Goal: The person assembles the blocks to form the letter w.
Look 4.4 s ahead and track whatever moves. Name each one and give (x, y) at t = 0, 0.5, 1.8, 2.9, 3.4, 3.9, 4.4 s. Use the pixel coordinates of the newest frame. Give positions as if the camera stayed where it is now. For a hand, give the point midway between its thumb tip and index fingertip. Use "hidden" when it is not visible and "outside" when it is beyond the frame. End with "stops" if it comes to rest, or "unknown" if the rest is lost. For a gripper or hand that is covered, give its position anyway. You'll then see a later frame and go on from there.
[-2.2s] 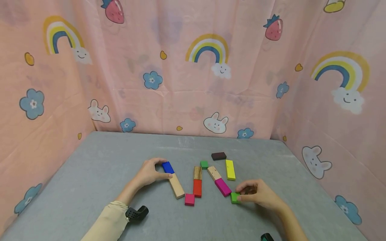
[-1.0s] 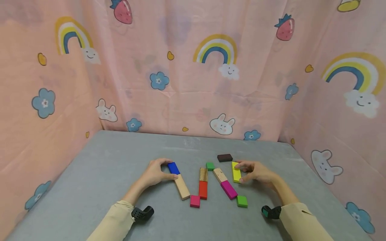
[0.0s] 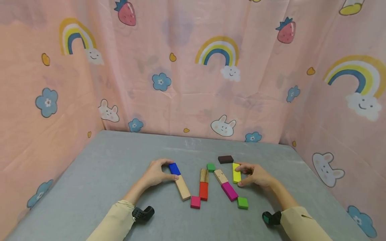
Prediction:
yellow rectangular block: (236, 173) (236, 173) (251, 184) (250, 190) stops
right hand: (241, 175) (241, 176) (255, 186) (254, 193) (254, 189) (255, 185) (244, 164)

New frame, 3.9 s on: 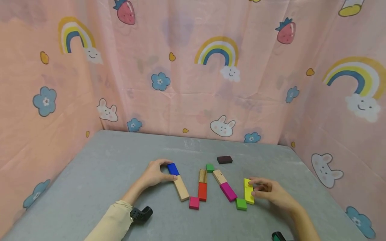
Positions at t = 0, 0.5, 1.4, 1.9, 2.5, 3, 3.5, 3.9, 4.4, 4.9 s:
dark brown rectangular block: (224, 160) (224, 160) (224, 160) (221, 160) (219, 161) (223, 162) (242, 164) (251, 169) (249, 173) (248, 173)
right hand: (254, 185) (243, 165) (232, 162) (227, 162) (224, 163) (229, 163) (246, 165) (255, 170) (253, 173) (253, 173)

